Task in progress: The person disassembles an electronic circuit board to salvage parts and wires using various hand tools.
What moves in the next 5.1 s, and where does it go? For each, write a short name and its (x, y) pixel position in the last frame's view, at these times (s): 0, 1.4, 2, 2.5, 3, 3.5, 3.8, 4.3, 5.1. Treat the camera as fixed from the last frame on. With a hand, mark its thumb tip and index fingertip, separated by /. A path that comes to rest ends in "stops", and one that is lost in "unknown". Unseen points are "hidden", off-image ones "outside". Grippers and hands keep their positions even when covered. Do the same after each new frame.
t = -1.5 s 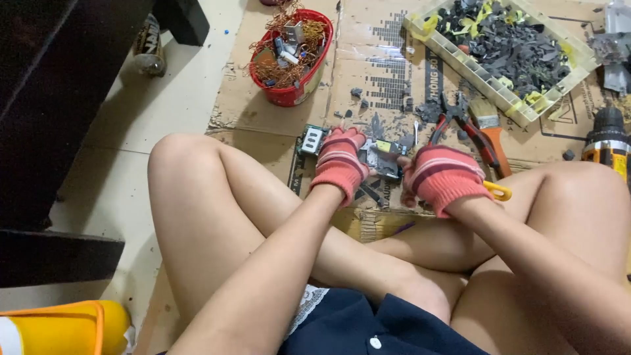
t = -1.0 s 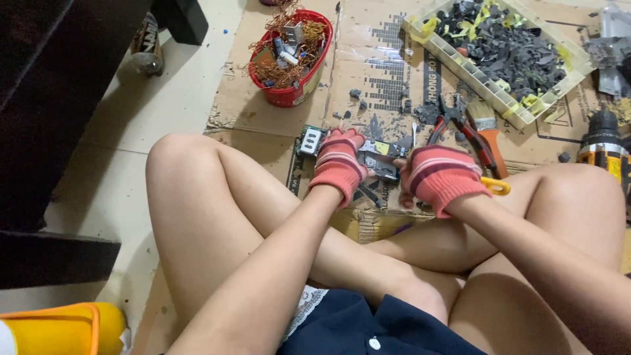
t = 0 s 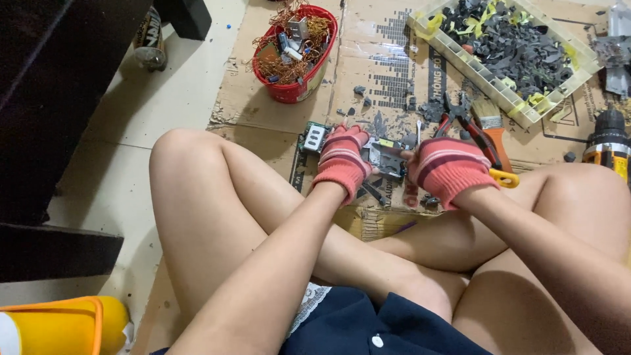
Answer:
yellow-handled knife: (442, 164) (449, 152) (452, 150) (449, 149) (447, 154) (445, 153) (451, 145) (456, 148) (431, 161)
left hand: (368, 165)/(367, 139) (367, 164)/(368, 140) (368, 164)/(368, 140) (366, 165)/(367, 141) (366, 163)/(367, 138) (370, 164)/(369, 138) (371, 165)/(368, 140) (368, 167)/(371, 141) (361, 177)/(368, 146)
right hand: (406, 160)/(419, 174) (414, 149)/(425, 162) (418, 144)/(423, 159) (418, 148)/(416, 159) (411, 147)/(422, 163) (414, 154)/(429, 167) (419, 146)/(428, 159) (429, 149)/(434, 160) (407, 161)/(413, 167)

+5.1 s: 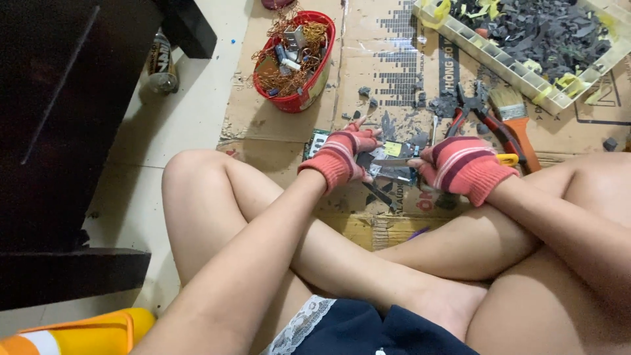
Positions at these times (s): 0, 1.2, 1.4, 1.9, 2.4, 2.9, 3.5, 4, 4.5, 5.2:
yellow-handled knife: (444, 162) (468, 149) (475, 155) (452, 207) (451, 204) (455, 204) (462, 196) (464, 149) (458, 161) (457, 167)
silver metal bracket: (376, 156) (377, 151) (382, 161) (384, 159) (382, 156) (382, 158) (382, 153) (379, 159) (386, 163) (382, 172)
left hand: (371, 181)/(377, 148) (377, 169)/(365, 141) (383, 181)/(367, 148) (387, 177)/(372, 147) (386, 175)/(370, 146) (386, 175)/(371, 145) (384, 169)/(370, 139) (381, 175)/(369, 143) (387, 180)/(374, 151) (393, 190)/(369, 169)
right hand: (417, 164)/(425, 168) (436, 136)/(439, 137) (445, 145)/(454, 136) (432, 200)/(439, 183) (433, 193)/(446, 173) (443, 163)/(450, 154) (453, 172)/(456, 179) (455, 146)/(439, 132) (427, 156)/(425, 145) (423, 162)/(435, 166)

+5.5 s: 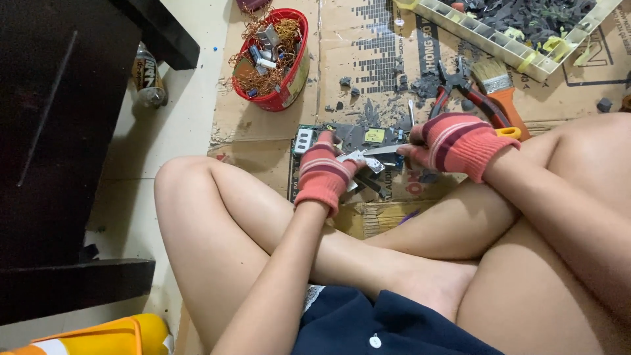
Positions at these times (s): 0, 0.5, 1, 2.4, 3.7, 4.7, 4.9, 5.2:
yellow-handled knife: (439, 143) (443, 145) (444, 151) (447, 157) (440, 160) (443, 165) (442, 163) (439, 161)
left hand: (363, 159)/(342, 147) (351, 153)/(350, 164) (350, 156)/(361, 170) (351, 163)/(361, 175) (356, 163)/(366, 179) (352, 165)/(364, 177) stops
right hand: (405, 150)/(415, 148) (410, 152)/(425, 156) (412, 158)/(427, 167) (402, 156)/(426, 168) (399, 161)/(420, 166) stops

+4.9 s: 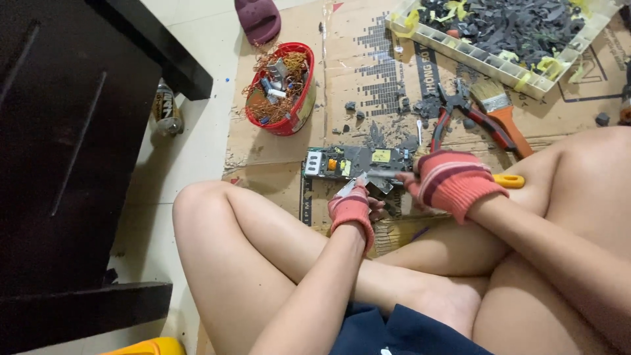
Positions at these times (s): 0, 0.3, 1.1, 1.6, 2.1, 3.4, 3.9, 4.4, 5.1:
left hand: (355, 183)/(372, 195) (351, 180)/(369, 194) (353, 175)/(355, 189) (351, 175)/(353, 186) (341, 169)/(336, 181) (337, 173)/(353, 177) (344, 165)/(346, 173) (340, 169)/(357, 175) (354, 167)/(344, 177)

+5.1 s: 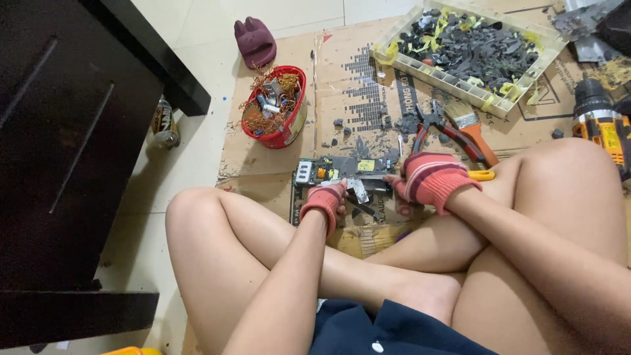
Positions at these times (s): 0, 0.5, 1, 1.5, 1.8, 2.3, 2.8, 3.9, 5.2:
yellow-handled knife: (424, 177) (430, 167) (423, 180) (423, 180) (423, 180) (423, 180) (426, 175) (420, 154) (421, 149)
silver metal bracket: (350, 185) (351, 178) (343, 170) (353, 165) (364, 162) (347, 178) (343, 176) (330, 172) (362, 170)
left hand: (345, 178)/(335, 188) (346, 174)/(347, 186) (338, 165)/(338, 174) (351, 157)/(359, 172) (365, 158)/(358, 166) (343, 171)/(348, 186) (346, 184)/(355, 178) (333, 180)/(339, 174) (370, 178)/(355, 194)
right hand: (395, 182)/(409, 185) (402, 166)/(410, 161) (379, 134)/(403, 104) (352, 163)/(380, 118) (373, 155)/(402, 113) (365, 163)/(374, 140) (412, 172)/(412, 153) (400, 155)/(409, 157) (405, 149)/(403, 145)

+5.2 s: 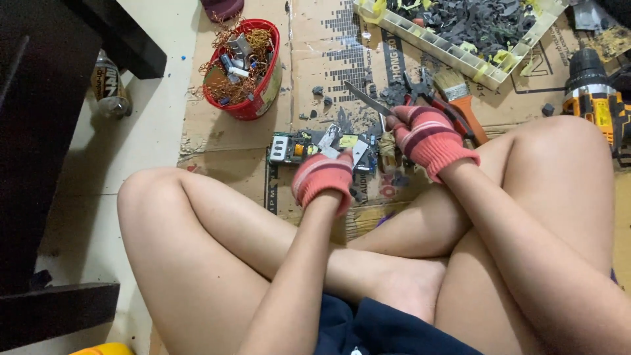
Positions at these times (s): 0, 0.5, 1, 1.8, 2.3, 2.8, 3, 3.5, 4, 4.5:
yellow-handled knife: (406, 121) (401, 120) (403, 123) (405, 137) (398, 141) (397, 143) (391, 146) (395, 146) (387, 148) (385, 146)
silver metal bracket: (341, 145) (323, 160) (311, 152) (320, 137) stops
left hand: (350, 155)/(334, 171) (316, 172)/(319, 180) (316, 163)/(306, 166) (317, 141)/(306, 143) stops
right hand: (388, 121)/(387, 116) (386, 125)/(381, 117) (377, 119)/(381, 116) (377, 139)/(383, 143) (375, 149)/(377, 154) (376, 146)/(378, 154) (373, 149)/(373, 155) (374, 151)/(379, 159) (369, 153)/(376, 163) (367, 148)/(373, 161)

